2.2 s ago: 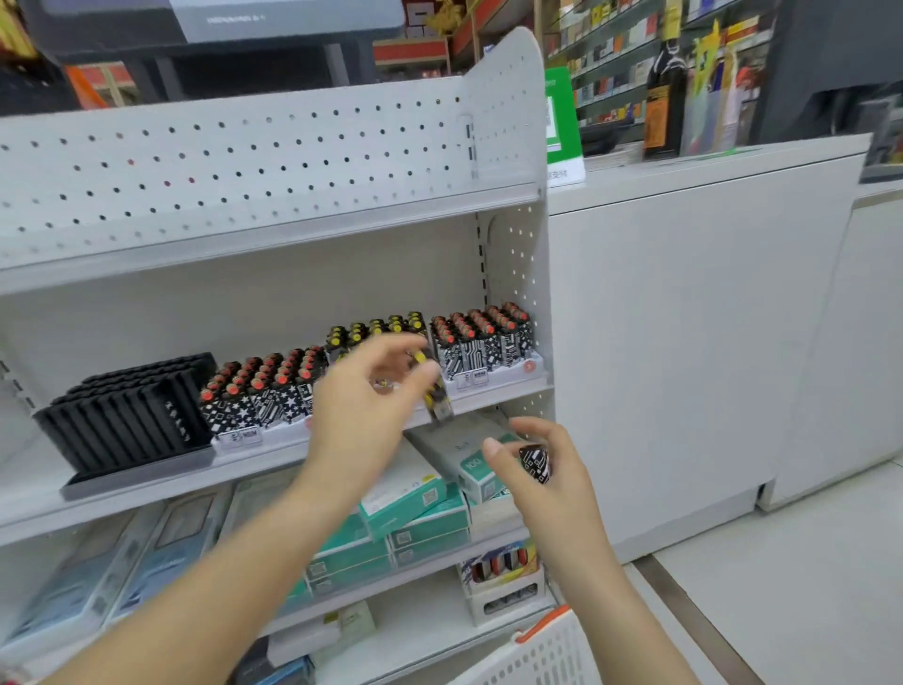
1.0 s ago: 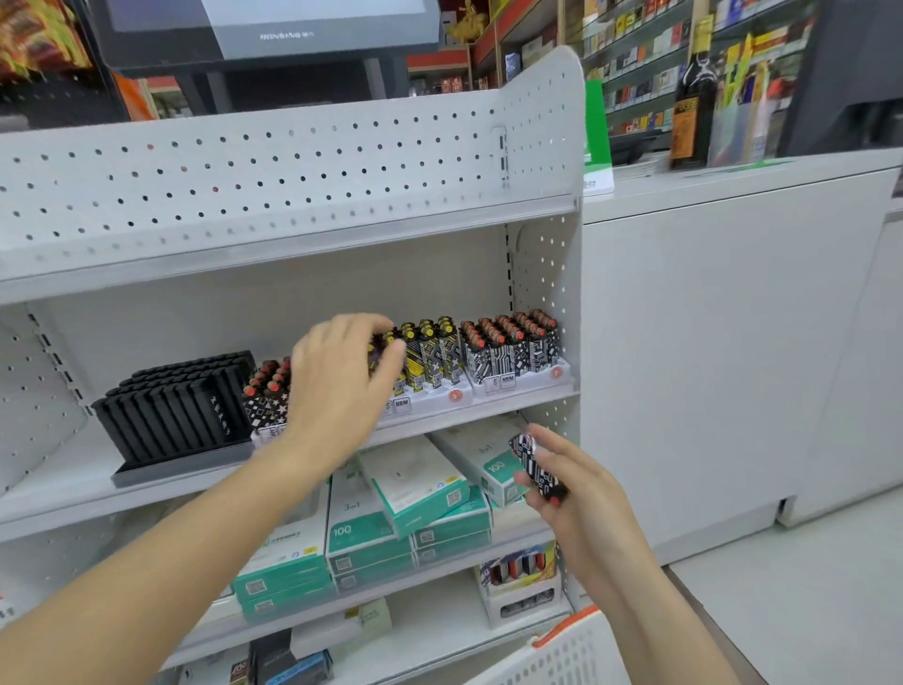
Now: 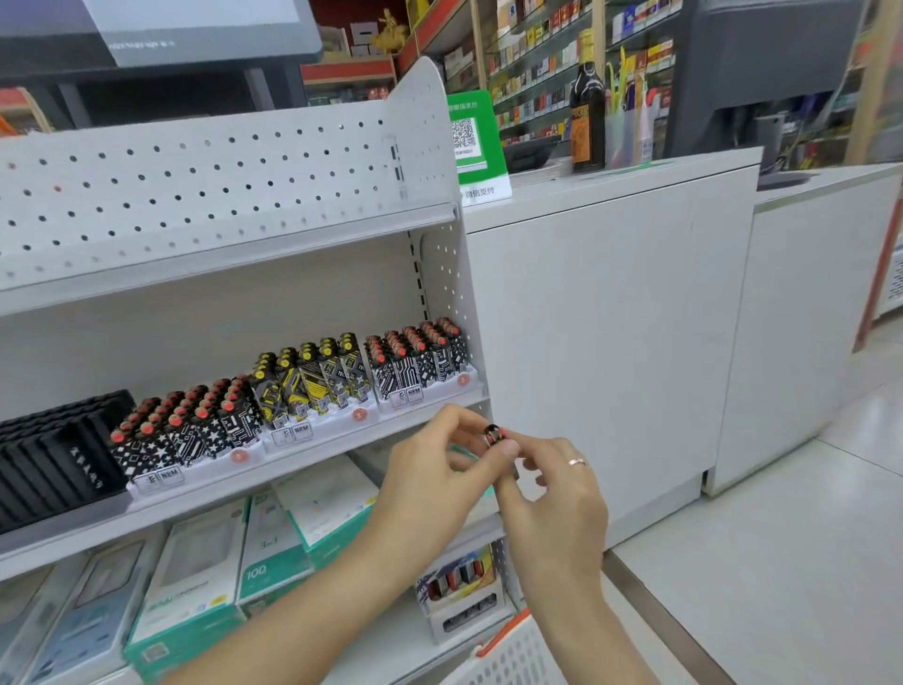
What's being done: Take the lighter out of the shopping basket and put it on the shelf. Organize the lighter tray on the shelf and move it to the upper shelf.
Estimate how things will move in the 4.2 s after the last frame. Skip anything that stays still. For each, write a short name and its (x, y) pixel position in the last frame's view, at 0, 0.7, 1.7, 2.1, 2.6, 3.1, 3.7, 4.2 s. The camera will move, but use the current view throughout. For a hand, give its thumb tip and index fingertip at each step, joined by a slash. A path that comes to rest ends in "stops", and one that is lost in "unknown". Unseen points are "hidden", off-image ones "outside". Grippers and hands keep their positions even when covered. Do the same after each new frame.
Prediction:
black tray of black lighters: (59, 466) (59, 466) (59, 466) (59, 466) (59, 466) (48, 467) outside outside
left hand: (515, 438)/(497, 431) (459, 319)/(456, 314) (455, 356)/(451, 310) (156, 673)/(193, 599) outside outside outside outside
right hand: (497, 452)/(492, 433) (469, 540)/(471, 509) (461, 542)/(465, 506) (358, 636)/(349, 630) (37, 606)/(45, 592) (70, 519)/(68, 513) (31, 494)/(91, 457) outside/(53, 479)

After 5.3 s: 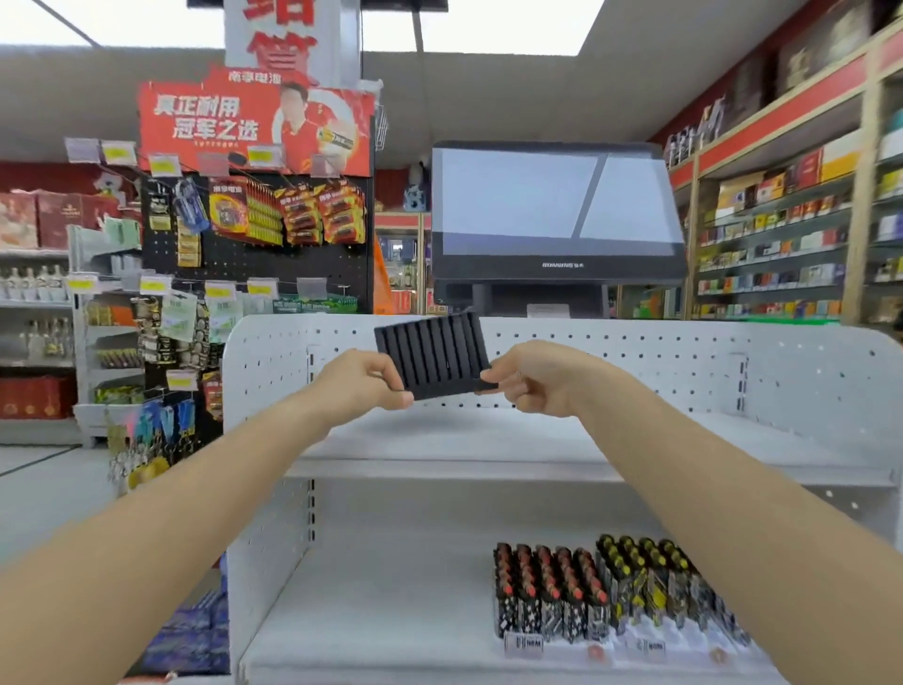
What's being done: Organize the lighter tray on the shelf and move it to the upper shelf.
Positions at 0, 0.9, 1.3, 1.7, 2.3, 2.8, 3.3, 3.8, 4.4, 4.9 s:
black tray of black lighters: (435, 356) (440, 390) stops
tray of red-topped star-patterned lighters: (550, 597) (550, 597) (550, 597) (548, 599) (503, 584) (495, 580) (526, 572) (600, 389) (549, 400) (535, 394)
left hand: (410, 400)/(396, 400) (410, 408)/(403, 408) (484, 562)/(478, 540) (535, 619)/(498, 623) (492, 622)/(459, 596) (460, 603)/(448, 598) (494, 616)/(479, 589) (584, 428)/(530, 409) (483, 403)/(471, 429) (487, 411)/(466, 436)
right hand: (489, 384)/(490, 376) (486, 403)/(505, 412) (617, 558)/(616, 578) (620, 637)/(620, 669) (527, 636)/(547, 571) (508, 640)/(536, 552) (539, 641)/(562, 534) (632, 443)/(626, 349) (572, 425)/(589, 399) (563, 404)/(602, 404)

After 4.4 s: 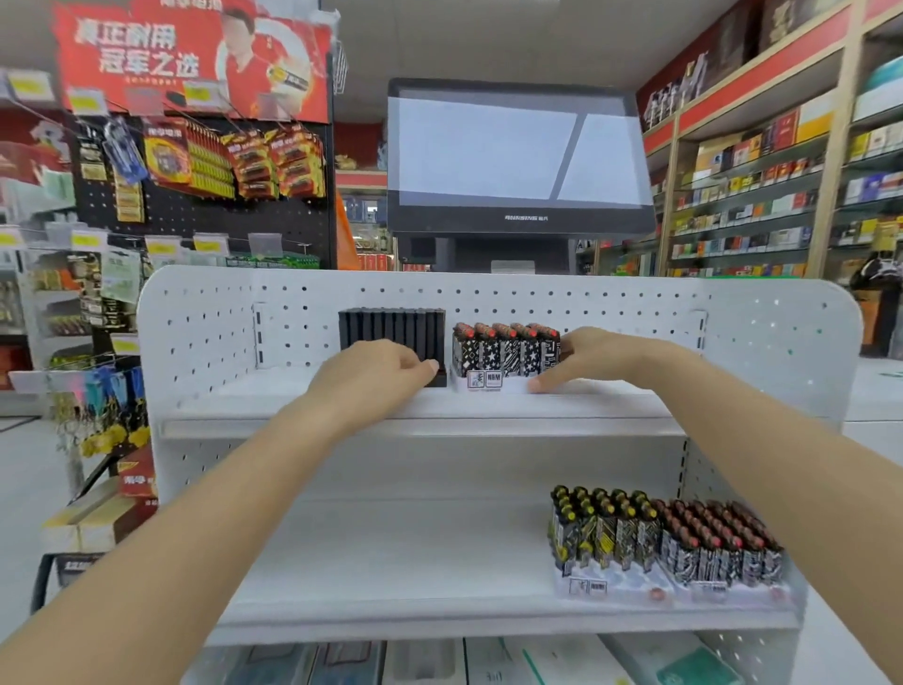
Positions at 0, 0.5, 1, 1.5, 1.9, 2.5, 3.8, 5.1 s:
tray of yellow and black lighters: (607, 541) (607, 541) (607, 541) (612, 539) (587, 527) (640, 574) (595, 347) (585, 345)
left hand: (435, 358)/(423, 385) (439, 367)/(419, 393) (438, 324)/(456, 329) (616, 593)/(581, 533) (589, 571)/(556, 522) (625, 626)/(590, 538) (542, 393)/(501, 378) (730, 593)/(691, 528)
right hand: (528, 380)/(549, 354) (522, 360)/(559, 359) (598, 315)/(585, 326) (679, 591)/(649, 578) (656, 571)/(633, 557) (664, 624)/(660, 539) (610, 371)/(632, 337) (782, 607)/(757, 565)

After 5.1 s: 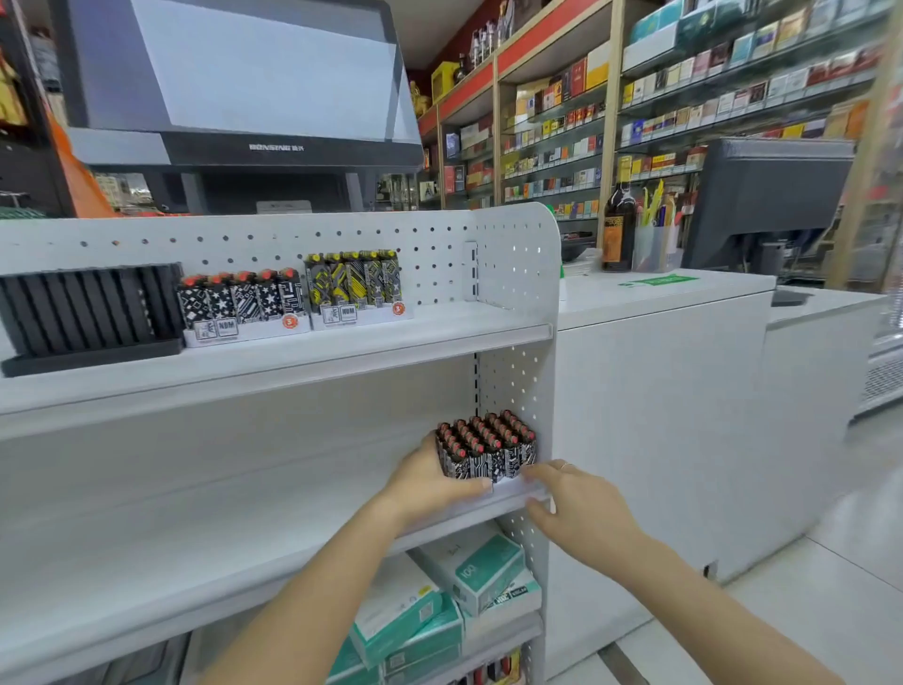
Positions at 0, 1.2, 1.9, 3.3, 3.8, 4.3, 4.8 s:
tray of red-topped striped lighters: (487, 453) (483, 363) (454, 284) (439, 284) (440, 286) (442, 285) (434, 287)
left hand: (492, 489)/(468, 442) (458, 420)/(424, 277) (340, 356)/(309, 301) (329, 370)/(299, 350) stops
right hand: (528, 488)/(516, 459) (501, 456)/(501, 318) (463, 307)/(509, 302) (453, 306)/(462, 300) (473, 300)/(467, 299) (411, 261)/(445, 248) (405, 282)/(435, 264)

